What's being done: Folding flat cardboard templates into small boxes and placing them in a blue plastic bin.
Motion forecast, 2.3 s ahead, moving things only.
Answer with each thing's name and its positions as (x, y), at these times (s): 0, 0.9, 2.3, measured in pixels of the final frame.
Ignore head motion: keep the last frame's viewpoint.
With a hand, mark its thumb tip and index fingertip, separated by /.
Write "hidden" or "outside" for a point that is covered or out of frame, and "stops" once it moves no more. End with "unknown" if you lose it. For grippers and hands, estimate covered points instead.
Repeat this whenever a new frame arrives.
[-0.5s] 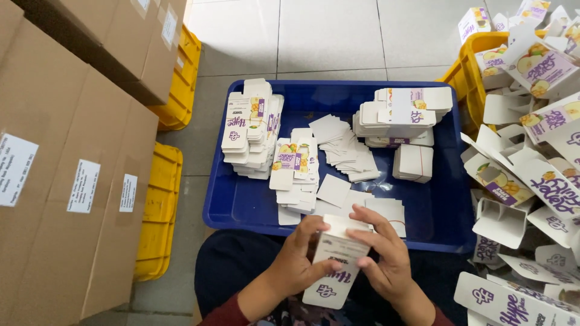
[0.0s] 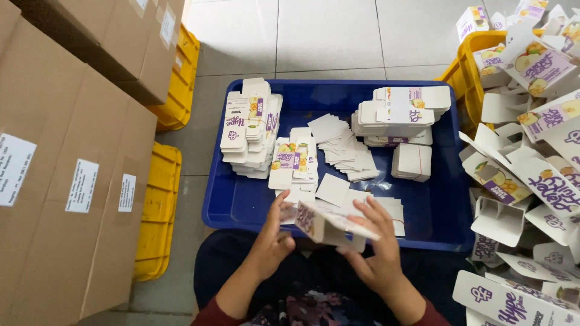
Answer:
white and purple fruit-print carton: (332, 226) (304, 228) (306, 231)
small white cardboard insert: hidden (382, 215) (333, 215)
left hand: (297, 242)/(291, 193) (304, 269)/(311, 221) (299, 260)/(312, 220)
right hand: (339, 247)/(347, 217) (390, 209)/(389, 203) (335, 231)/(332, 203)

